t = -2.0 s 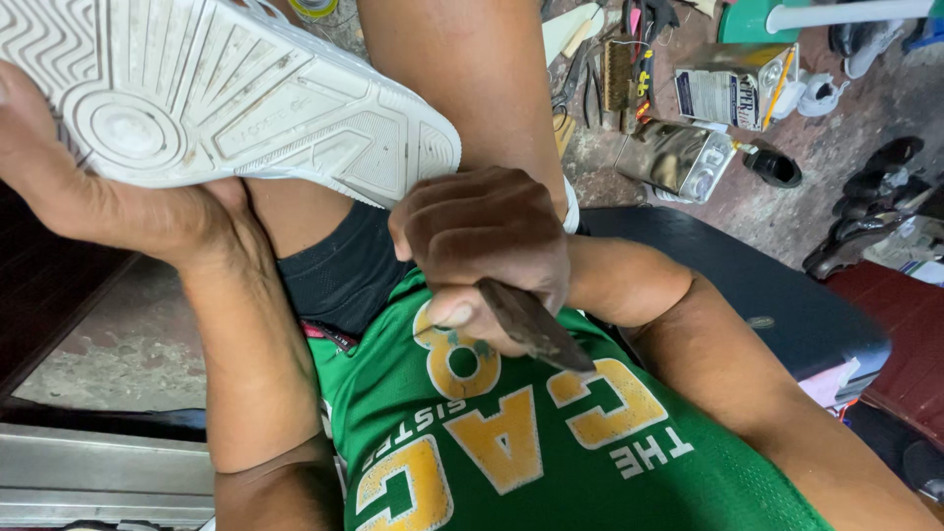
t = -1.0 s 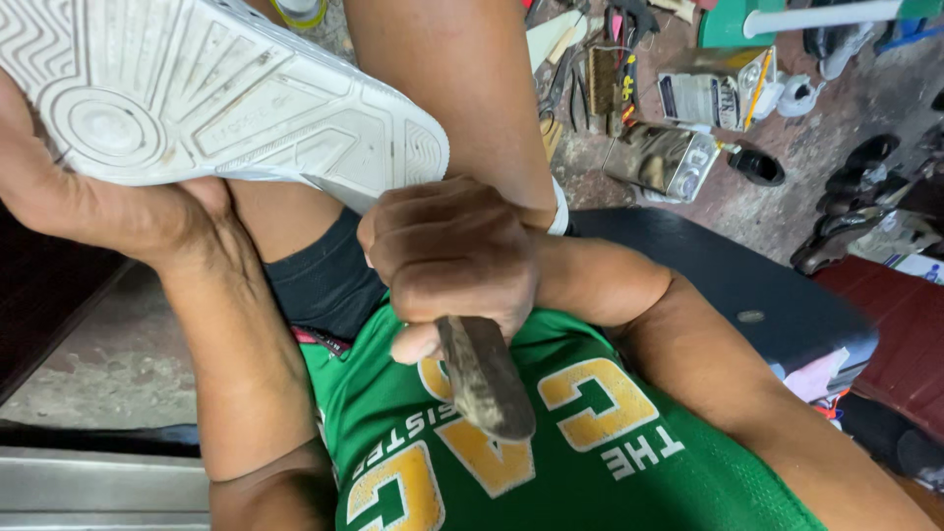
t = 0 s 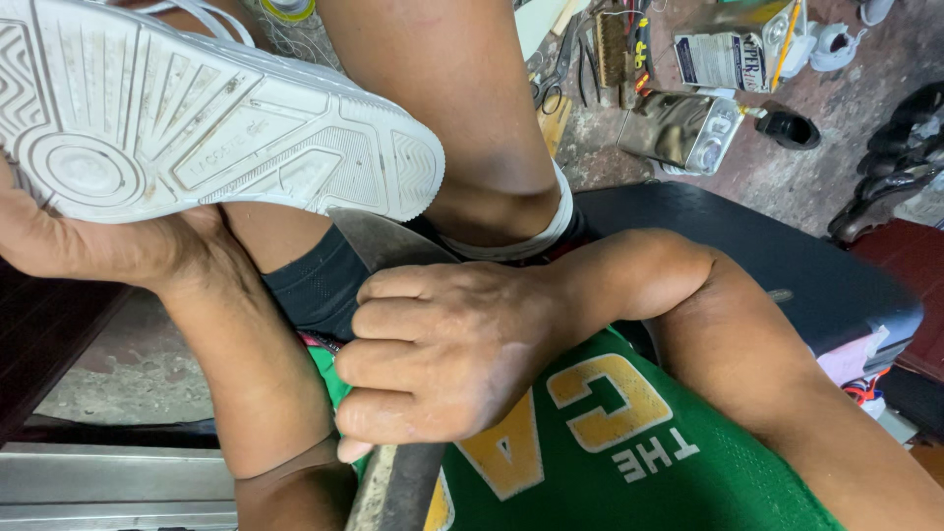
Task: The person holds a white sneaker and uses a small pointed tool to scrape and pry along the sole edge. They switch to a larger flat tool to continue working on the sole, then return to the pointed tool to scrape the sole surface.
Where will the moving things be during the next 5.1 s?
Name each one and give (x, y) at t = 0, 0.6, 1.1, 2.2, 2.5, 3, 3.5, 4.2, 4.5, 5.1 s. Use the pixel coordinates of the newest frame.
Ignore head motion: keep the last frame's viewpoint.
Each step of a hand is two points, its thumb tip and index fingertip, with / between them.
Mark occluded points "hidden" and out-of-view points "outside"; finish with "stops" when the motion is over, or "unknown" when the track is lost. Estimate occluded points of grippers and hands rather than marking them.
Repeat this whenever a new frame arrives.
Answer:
white sneaker: (184, 127) (189, 125) (189, 124) (175, 109) (176, 112) (183, 113) (181, 116) (169, 102) (180, 104) (173, 121)
flat steel cobbler's knife: (406, 361) (392, 346) (380, 343) (507, 257) (496, 249) (466, 233) (435, 234) (425, 234) (428, 259) (430, 285)
left hand: outside/(48, 93) outside/(67, 115) outside/(73, 116) outside/(39, 86) outside/(25, 77) outside/(44, 79) outside/(37, 67) outside outside outside
right hand: (355, 446)/(375, 394) (331, 434)/(351, 384) (323, 416)/(339, 378) (483, 291)/(471, 287) (469, 283)/(460, 282) (415, 263)/(450, 268) (389, 255)/(431, 275) (379, 270)/(415, 273) (378, 301)/(421, 285) (379, 326)/(419, 304)

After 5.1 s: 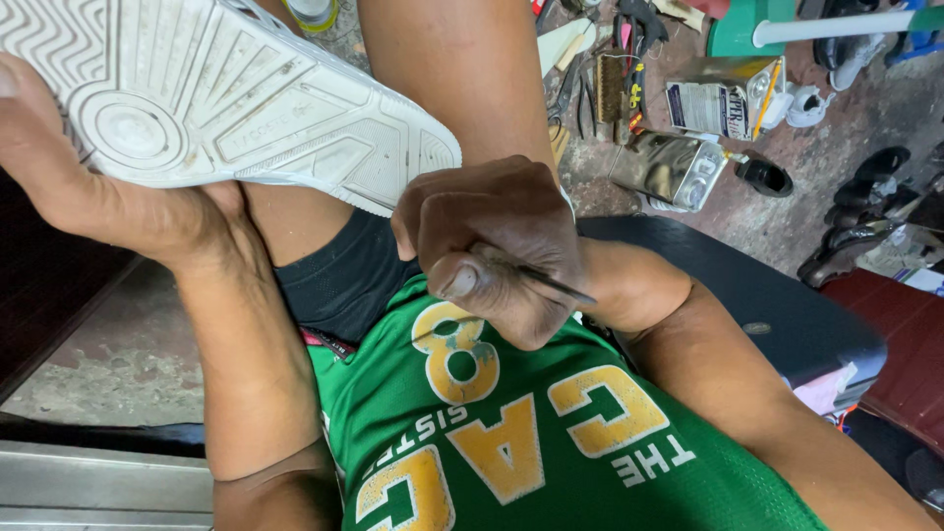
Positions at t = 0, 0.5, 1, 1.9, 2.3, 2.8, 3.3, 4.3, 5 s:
white sneaker: (221, 99) (220, 89) (224, 84) (213, 89) (224, 98) (231, 90) (229, 98) (235, 90) (348, 209)
flat steel cobbler's knife: (484, 251) (457, 232) (449, 250) (459, 199) (452, 207) (469, 260) (405, 348) (537, 304) (660, 100)
left hand: outside/(44, 22) outside/(55, 12) outside/(75, 46) outside/(34, 38) (1, 99)/(45, 44) (9, 83)/(69, 41) (5, 94)/(104, 75) (2, 73)/(101, 46) (165, 147)/(162, 49)
right hand: (447, 276)/(463, 275) (427, 266)/(444, 258) (401, 280)/(446, 267) (409, 241)/(430, 246) (410, 245)/(428, 246) (433, 323)/(445, 281) (358, 419)/(388, 377) (491, 381)/(510, 305) (692, 77)/(655, 81)

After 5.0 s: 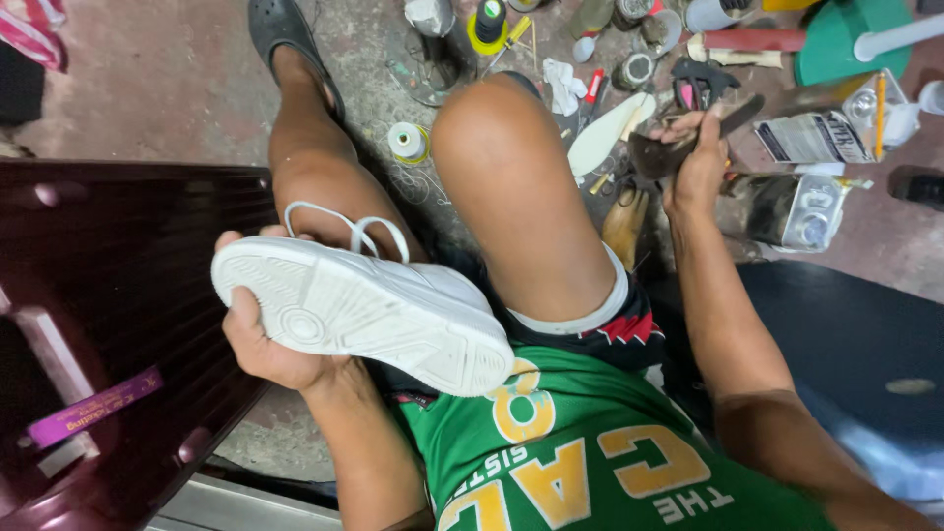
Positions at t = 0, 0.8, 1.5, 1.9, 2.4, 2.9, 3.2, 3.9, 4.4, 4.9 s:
white sneaker: (361, 311) (387, 277) (336, 247) (346, 238) (315, 249) (378, 163) (412, 138) (328, 187) (342, 187) (355, 194)
flat steel cobbler's knife: (690, 139) (643, 165) hidden hidden hidden hidden hidden hidden hidden hidden
left hand: (235, 298)/(234, 238) (284, 250)/(264, 190) (196, 217)/(234, 179) (208, 209)/(246, 171) (204, 258)/(217, 208) (335, 210)/(346, 197) (395, 198)/(419, 207) (318, 232)/(345, 170) (311, 255)/(296, 190) (352, 222)/(350, 197)
right hand: (720, 109)/(680, 122) (653, 154)/(645, 144) (699, 112)/(684, 107) (483, 308)/(495, 210) (408, 317)/(409, 241) (442, 266)/(477, 175) (462, 250)/(508, 157) (411, 293)/(439, 187) (408, 289)/(429, 189) (421, 292)/(424, 208)

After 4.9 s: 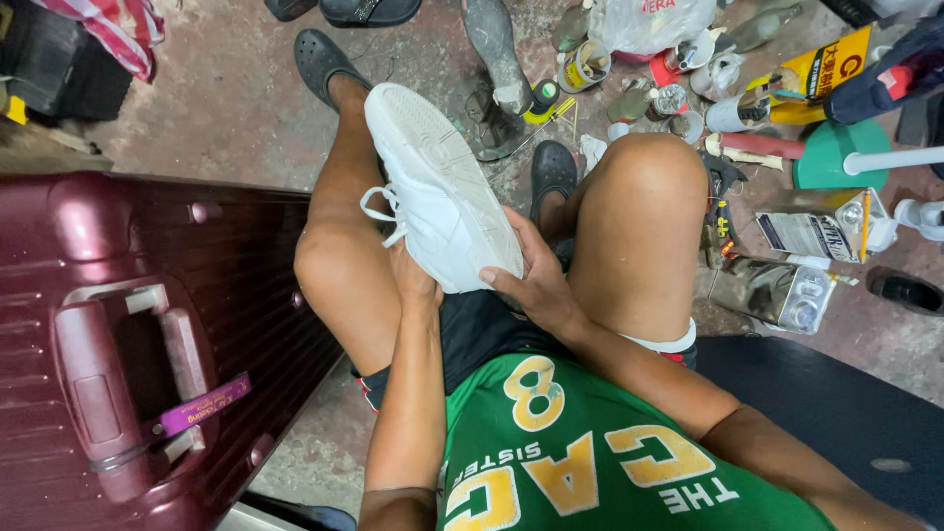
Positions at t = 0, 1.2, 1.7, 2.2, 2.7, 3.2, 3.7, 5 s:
white sneaker: (440, 189) (419, 171) (422, 188) (419, 182) (425, 191) (426, 188) stops
left hand: (426, 217)/(427, 197) (388, 228)/(411, 193) (384, 226)/(411, 176) (388, 238)/(410, 181) (390, 241)/(418, 182) stops
right hand: (487, 275)/(496, 210) (386, 314)/(347, 207) (376, 232)/(324, 99) (478, 169)/(465, 100) (499, 161)/(487, 100) (498, 170)/(484, 111) stops

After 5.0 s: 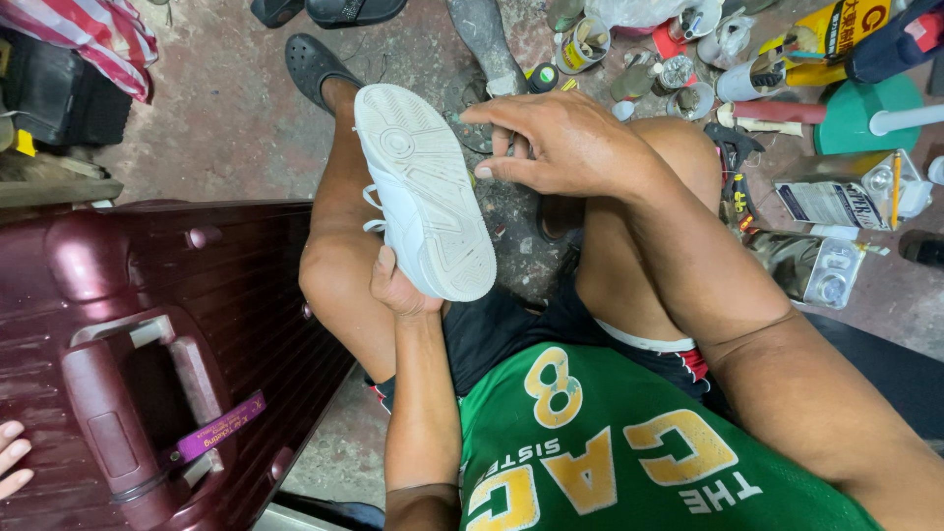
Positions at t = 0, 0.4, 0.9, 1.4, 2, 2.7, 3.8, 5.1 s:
white sneaker: (422, 192) (422, 193) (423, 193) (425, 191) (426, 192) (396, 203) (416, 208) (431, 212)
left hand: (383, 251)/(410, 191) (382, 252)/(412, 191) (382, 252)/(412, 191) (383, 252)/(412, 190) (382, 252)/(412, 191) (362, 265)/(393, 189) (403, 273)/(411, 204) (408, 271)/(425, 204)
right hand: (485, 174)/(465, 116) (486, 173)/(466, 116) (488, 175)/(469, 116) (491, 176)/(474, 118) (493, 176)/(474, 121) (491, 177)/(475, 128) (470, 254)/(451, 217) (445, 252)/(451, 217)

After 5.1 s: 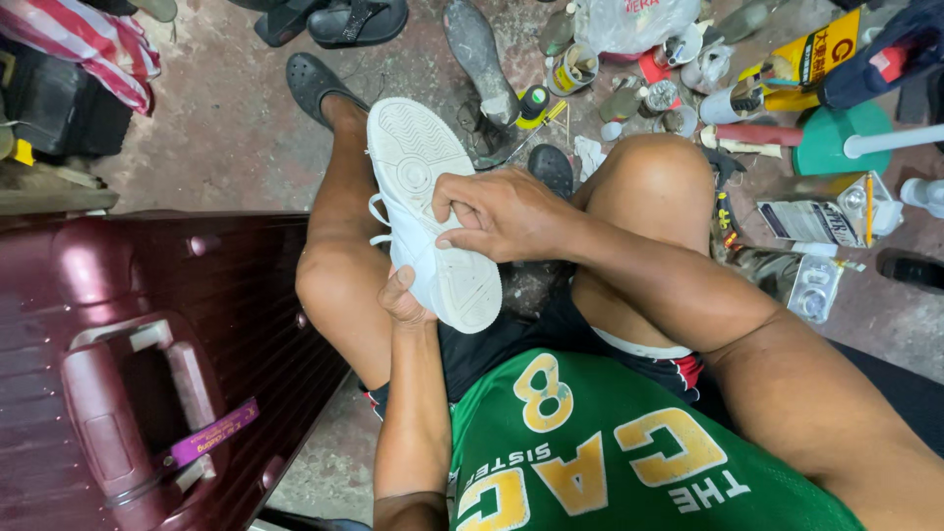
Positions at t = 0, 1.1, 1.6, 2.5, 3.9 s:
white sneaker: (428, 215) (405, 219) (406, 220) (417, 225) (428, 217)
left hand: (405, 270)/(422, 210) (380, 281)/(397, 203) (382, 285)/(401, 208) (387, 292)/(407, 209) (393, 281)/(423, 207)
right hand: (442, 247)/(447, 214) (461, 205)/(457, 180) (463, 208)/(461, 180) (473, 204)/(463, 177) (488, 211)/(470, 180)

